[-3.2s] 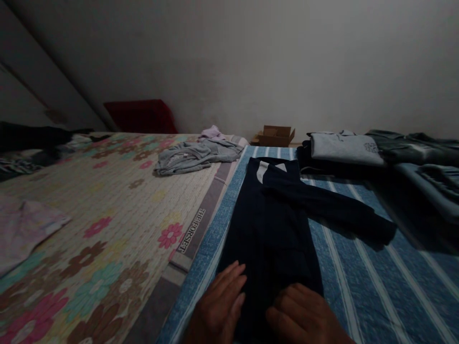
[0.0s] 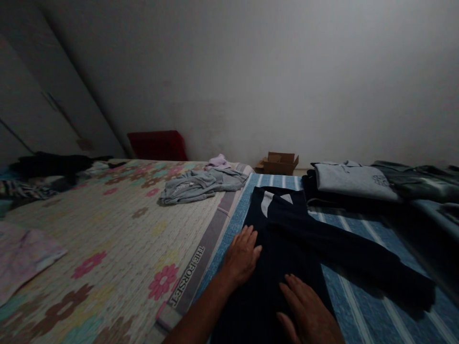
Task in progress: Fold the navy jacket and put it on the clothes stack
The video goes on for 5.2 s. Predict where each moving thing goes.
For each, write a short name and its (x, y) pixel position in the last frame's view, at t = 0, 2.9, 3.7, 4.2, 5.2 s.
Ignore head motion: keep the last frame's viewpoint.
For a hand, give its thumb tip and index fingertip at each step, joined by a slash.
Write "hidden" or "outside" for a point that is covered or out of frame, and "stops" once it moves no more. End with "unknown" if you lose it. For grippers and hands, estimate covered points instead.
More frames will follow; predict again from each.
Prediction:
navy jacket: (280, 263) (279, 241) (281, 238) stops
left hand: (261, 251)/(259, 236) (278, 206)/(277, 198) (282, 205)/(277, 197) (285, 208)/(277, 197) (284, 208)/(277, 197)
right hand: (284, 311)/(281, 288) (342, 271)/(335, 260) (413, 260)/(420, 279) (417, 273)/(420, 291) (421, 264)/(405, 251)

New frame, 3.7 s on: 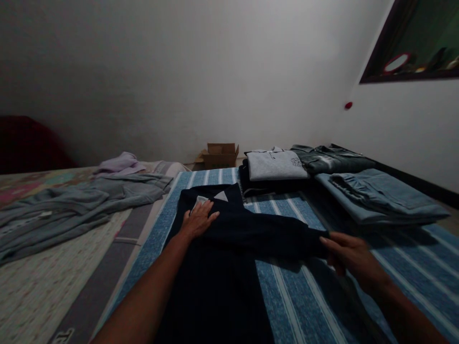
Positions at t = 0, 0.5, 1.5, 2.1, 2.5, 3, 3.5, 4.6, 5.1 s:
navy jacket: (215, 258) (215, 257) (216, 254) (217, 259) (220, 266) (220, 268) (215, 255) stops
left hand: (217, 212)/(212, 203) (220, 215)/(213, 203) (220, 215)/(212, 202) (252, 222)/(249, 211) (260, 237)/(249, 216) (267, 237)/(263, 219) (286, 247)/(278, 227) (295, 254)/(303, 235) (296, 256)/(307, 239)
right hand: (323, 239)/(328, 253) (326, 247)/(329, 260) (328, 239)/(317, 228) (324, 240)/(319, 231) (318, 239)/(319, 241) (320, 239)/(317, 235) stops

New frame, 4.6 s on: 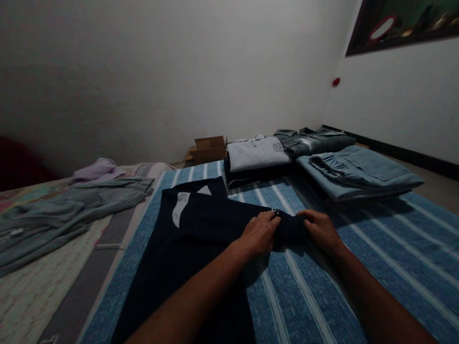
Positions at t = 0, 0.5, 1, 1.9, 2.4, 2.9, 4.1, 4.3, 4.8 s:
navy jacket: (197, 253) (198, 254) (196, 256) (192, 254) (192, 249) (190, 249) (188, 249) (186, 250) (184, 247)
left hand: (275, 241)/(283, 222) (276, 242)/(287, 224) (289, 259)/(285, 220) (266, 207)/(274, 220) (242, 200)/(257, 202) (236, 199)/(251, 198) (226, 194)/(242, 189) (214, 189)/(231, 181) (198, 189)/(227, 179)
right hand: (303, 222)/(295, 220) (303, 221)/(295, 219) (299, 215)/(299, 213) (283, 220)/(286, 211) (267, 207)/(267, 201) (261, 202)/(259, 204) (260, 203)/(262, 206) (238, 223)/(241, 225) (232, 224)/(231, 229)

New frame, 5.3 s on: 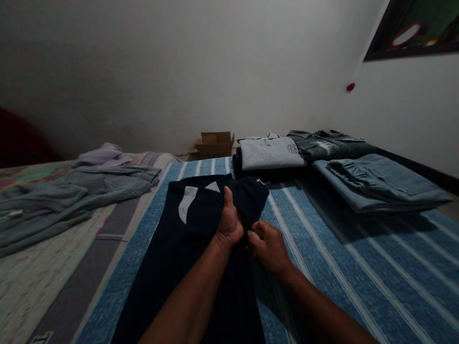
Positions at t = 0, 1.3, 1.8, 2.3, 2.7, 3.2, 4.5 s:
navy jacket: (197, 245) (197, 247) (200, 252) (205, 257) (204, 261) (202, 259) (207, 256)
left hand: (228, 187)/(255, 184) (269, 201)/(283, 215) (305, 249)/(295, 227) (309, 270)/(295, 229) (309, 272)/(293, 226) (301, 249)/(292, 232) (294, 248)/(293, 221)
right hand: (250, 233)/(251, 234) (253, 256)/(250, 251) (284, 263)/(281, 265) (313, 220)/(314, 222) (315, 227)/(309, 221) (319, 237)/(312, 230) (265, 206)/(262, 203)

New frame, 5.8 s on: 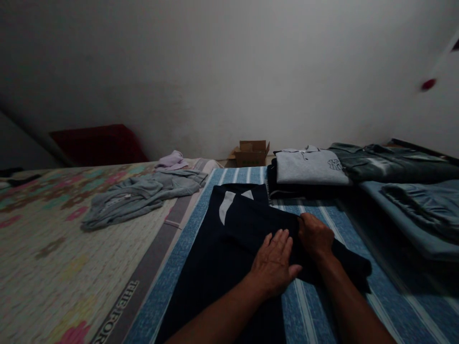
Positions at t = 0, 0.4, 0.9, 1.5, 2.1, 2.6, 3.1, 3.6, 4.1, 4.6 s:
navy jacket: (235, 256) (235, 257) (234, 251) (235, 248) (236, 250) (234, 249) (233, 244) (235, 251) (239, 274) (244, 260)
left hand: (302, 270)/(293, 240) (301, 268)/(288, 242) (283, 267)/(287, 249) (285, 248)/(283, 247) (282, 251)/(283, 241) (271, 246)/(272, 245) (270, 247)/(271, 245) (281, 267)/(276, 241) (267, 244)/(255, 224) (255, 223)/(245, 208)
right hand: (301, 218)/(302, 222) (301, 218)/(302, 222) (300, 219)/(302, 224) (300, 219)/(301, 223) (302, 218)/(303, 222) (301, 220)/(302, 224) (301, 221)/(302, 225) (301, 223)/(303, 227) (301, 224)/(302, 228) (301, 225)/(304, 232)

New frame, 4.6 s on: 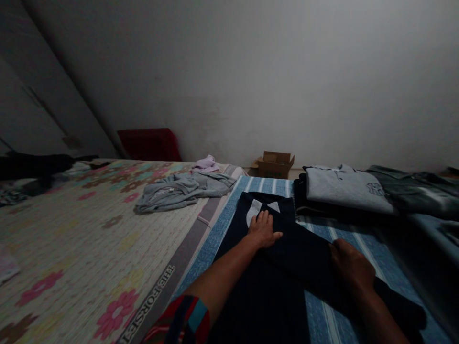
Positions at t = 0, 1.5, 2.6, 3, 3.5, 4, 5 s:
navy jacket: (267, 268) (269, 277) (260, 295) (255, 314) (256, 298) (254, 294) (254, 298)
left hand: (282, 232)/(271, 215) (276, 219)/(271, 209) (266, 212)/(268, 215) (259, 233)/(259, 226) (227, 276)/(226, 262) (223, 295)/(224, 290) (222, 315)/(221, 286)

